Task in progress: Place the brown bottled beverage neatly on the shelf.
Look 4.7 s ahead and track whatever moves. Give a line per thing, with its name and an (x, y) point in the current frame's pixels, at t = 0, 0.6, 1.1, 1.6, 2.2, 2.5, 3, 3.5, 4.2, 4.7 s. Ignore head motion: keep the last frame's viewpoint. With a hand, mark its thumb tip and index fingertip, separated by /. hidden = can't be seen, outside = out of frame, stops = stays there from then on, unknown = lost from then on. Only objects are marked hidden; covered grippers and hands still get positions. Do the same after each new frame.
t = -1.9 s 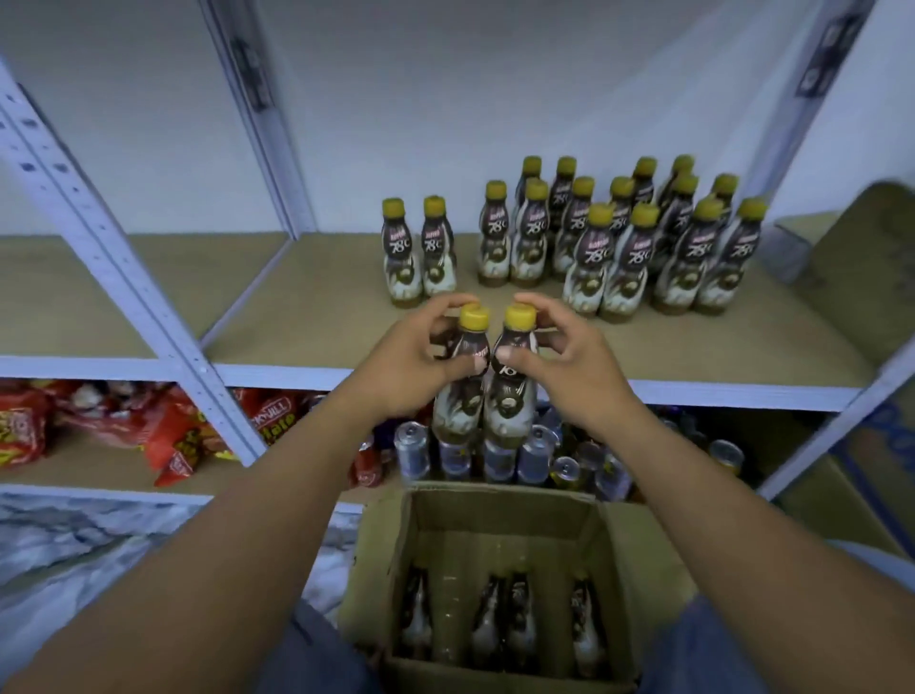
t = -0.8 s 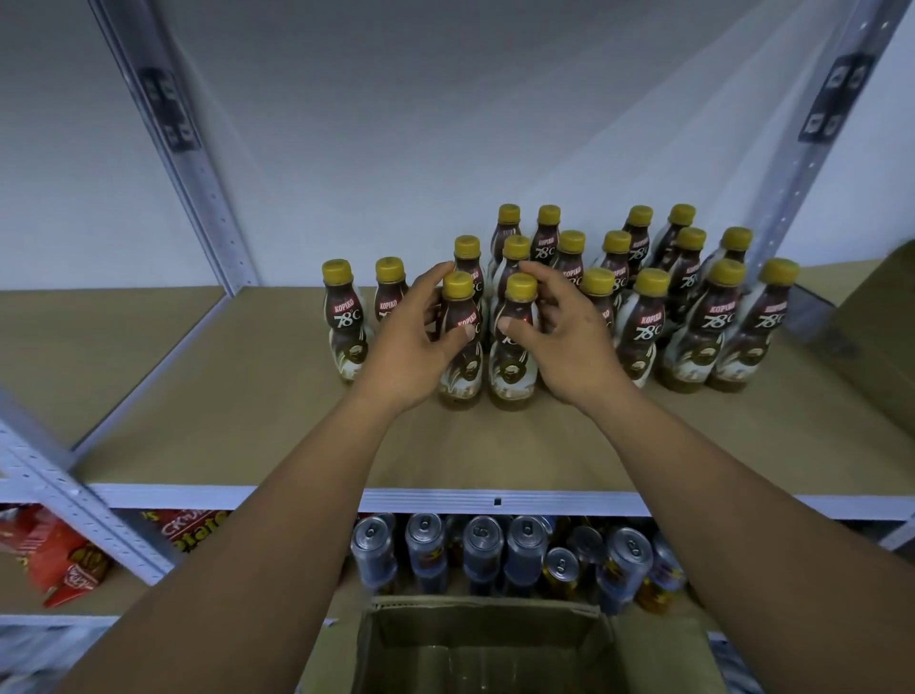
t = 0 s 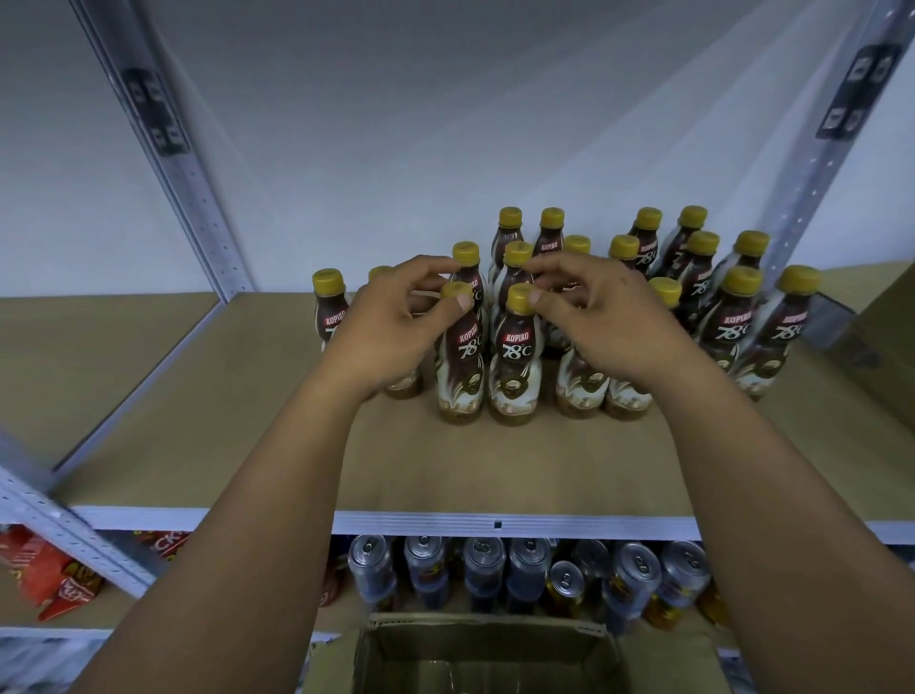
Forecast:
left hand: (467, 293)/(463, 264) (466, 303)/(468, 275) (459, 303)/(467, 271) (461, 314)/(463, 272) (462, 313)/(463, 271) (460, 314)/(464, 270) (466, 320)/(462, 268) (463, 330)/(461, 269) (460, 324)/(459, 265) (451, 373)/(406, 291)
right hand: (531, 287)/(522, 259) (509, 304)/(513, 278) (511, 299)/(506, 266) (498, 298)/(508, 270) (491, 310)/(512, 257) (497, 318)/(507, 271) (488, 310)/(509, 263) (501, 315)/(506, 267) (502, 320)/(510, 262) (513, 372)/(543, 295)

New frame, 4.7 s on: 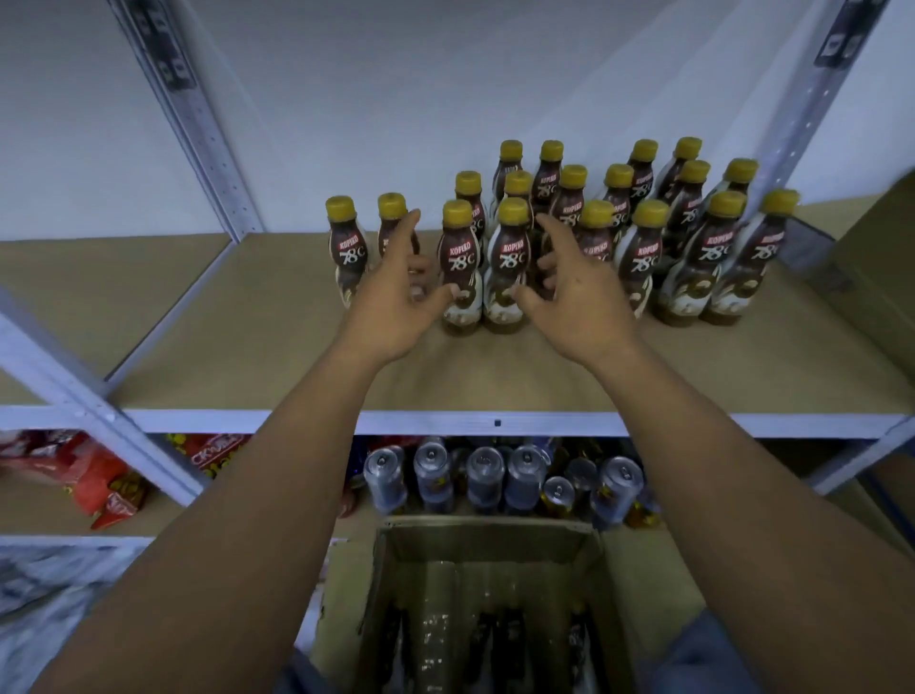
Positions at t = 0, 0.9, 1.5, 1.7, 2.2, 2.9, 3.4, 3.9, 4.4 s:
brown coffee bottle with yellow cap: (480, 651) (480, 651) (483, 656) (482, 662) (471, 596) (285, 499) (197, 288) (235, 257) (233, 252)
brown coffee bottle with yellow cap: (510, 648) (510, 648) (514, 650) (514, 654) (509, 593) (351, 503) (240, 272) (271, 249) (272, 250)
left hand: (456, 287)/(414, 212) (449, 628)/(438, 588) (477, 643)/(470, 614) (485, 656)/(476, 621) (487, 588)/(482, 533) (310, 478)/(294, 387) (213, 278)/(187, 215) (246, 247)/(226, 202) (237, 227)/(230, 174)
right hand: (512, 286)/(540, 215) (516, 597)/(528, 571) (511, 635)/(522, 607) (506, 639)/(519, 607) (493, 577)/(511, 536) (323, 465)/(350, 367) (234, 265)/(236, 193) (271, 243)/(267, 190) (264, 225)/(269, 184)

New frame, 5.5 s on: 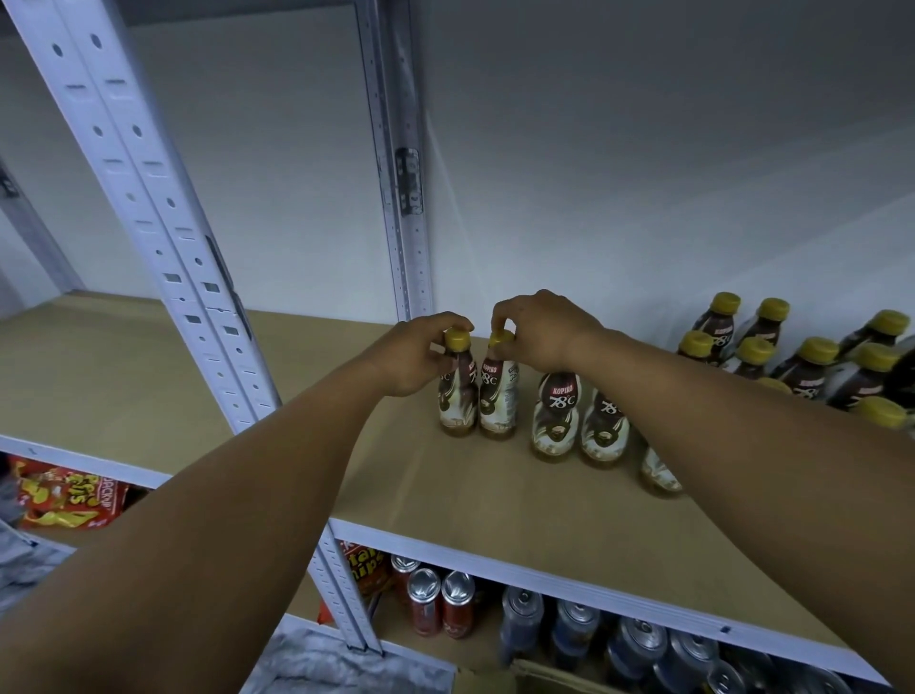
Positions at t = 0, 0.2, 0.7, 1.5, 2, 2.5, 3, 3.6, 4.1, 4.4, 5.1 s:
brown coffee bottle with yellow cap: (457, 384) (458, 383) (458, 385) (459, 384) (458, 384) (460, 383) (460, 382) (454, 361) stops
left hand: (455, 364)/(470, 332) (455, 363)/(471, 331) (455, 364)/(470, 333) (457, 365)/(471, 332) (474, 349)/(461, 327) (471, 353)/(469, 334) (464, 369)/(466, 335) (452, 415)/(438, 382) (590, 629)/(571, 604) outside outside
right hand: (489, 350)/(496, 334) (500, 344)/(486, 331) (498, 343)/(488, 333) (492, 359)/(491, 334) (496, 360)/(492, 338) (497, 360)/(492, 336) (497, 360)/(492, 335) (525, 376)/(528, 350) (645, 641)/(649, 616) outside outside

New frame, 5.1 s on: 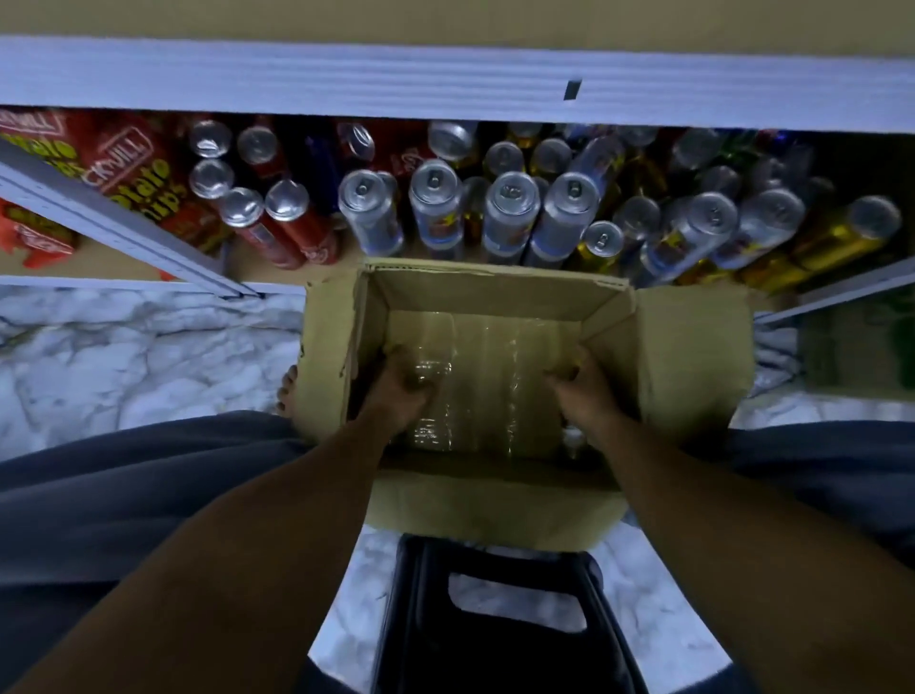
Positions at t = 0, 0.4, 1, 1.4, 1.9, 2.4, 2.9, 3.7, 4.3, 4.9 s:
brown coffee bottle with yellow cap: (396, 393) (422, 391) (446, 342) (454, 274) (345, 75) outside outside outside outside outside
brown coffee bottle with yellow cap: (575, 422) (570, 403) (534, 355) (568, 371) hidden hidden hidden hidden hidden hidden
left hand: (435, 385)/(409, 346) (447, 391)/(420, 357) (459, 341)/(451, 278) (483, 311)/(462, 195) unknown
right hand: (544, 373)/(566, 341) (534, 393)/(561, 349) (519, 348)/(547, 296) (528, 330)/(581, 227) unknown

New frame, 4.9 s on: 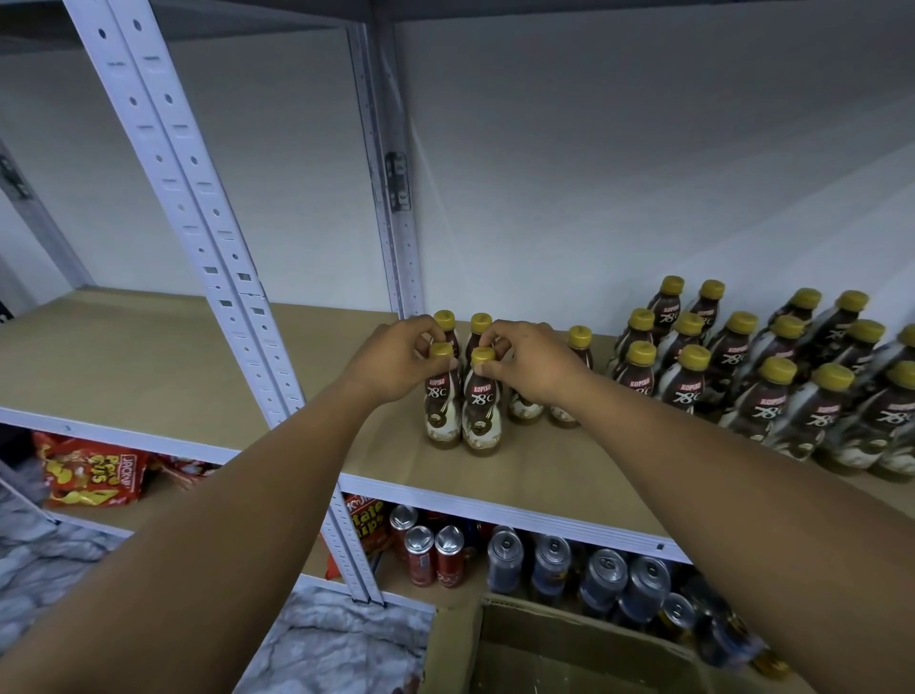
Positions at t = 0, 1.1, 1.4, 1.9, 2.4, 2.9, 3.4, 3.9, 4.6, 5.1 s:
brown coffee bottle with yellow cap: (442, 396) (435, 396) (436, 397) (436, 397) (437, 395) (432, 399) (413, 409) stops
brown coffee bottle with yellow cap: (482, 402) (481, 401) (480, 402) (477, 400) (478, 401) (472, 404) (454, 413) stops
left hand: (459, 364)/(444, 351) (432, 377)/(442, 342) (437, 377)/(440, 343) (438, 377)/(440, 343) (436, 390)/(438, 333) (429, 398)/(430, 340) (407, 407)/(406, 349) (403, 409)/(403, 349) (403, 409)/(403, 346) (408, 372)/(407, 346)
right hand: (476, 367)/(481, 351) (476, 366)/(479, 350) (477, 365)/(479, 351) (469, 364)/(478, 348) (464, 390)/(477, 344) (462, 401)/(470, 348) (441, 411)/(450, 356) (439, 412)/(447, 356) (438, 414)/(445, 354) (439, 387)/(446, 357)

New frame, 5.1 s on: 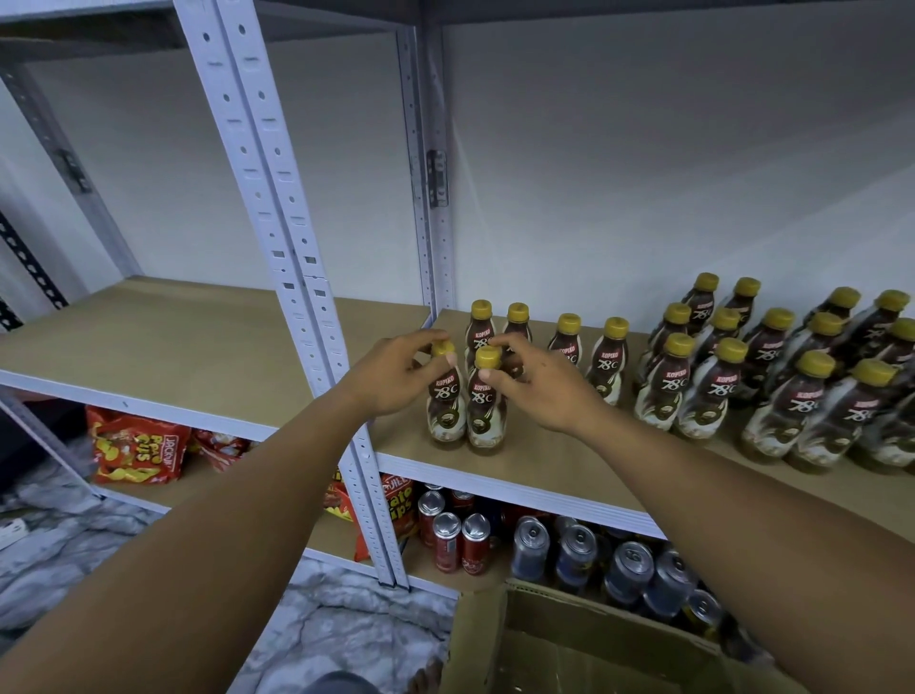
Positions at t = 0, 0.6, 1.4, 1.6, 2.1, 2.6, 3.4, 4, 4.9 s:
brown coffee bottle with yellow cap: (445, 395) (444, 422) stops
brown coffee bottle with yellow cap: (565, 343) (565, 343) (591, 352) (592, 350) (584, 337) (576, 322) (523, 287) (510, 284) (501, 278)
brown coffee bottle with yellow cap: (608, 362) (608, 362) (616, 364) (616, 363) (607, 349) (597, 333) (546, 308) (535, 295) (528, 289)
left hand: (453, 355)/(450, 332) (520, 307)/(521, 289) (570, 349)/(578, 319) (570, 346)/(579, 317) (565, 333)/(572, 307) (558, 321)/(567, 294) (514, 302)/(517, 278) (504, 289)/(512, 264) (503, 282)/(507, 260)
right hand: (482, 371)/(487, 343) (565, 311)/(569, 300) (609, 347)/(606, 320) (609, 347)/(607, 318) (600, 332)/(598, 304) (589, 318)/(589, 291) (543, 298)/(544, 276) (532, 284)/(534, 263) (531, 280)/(528, 259)

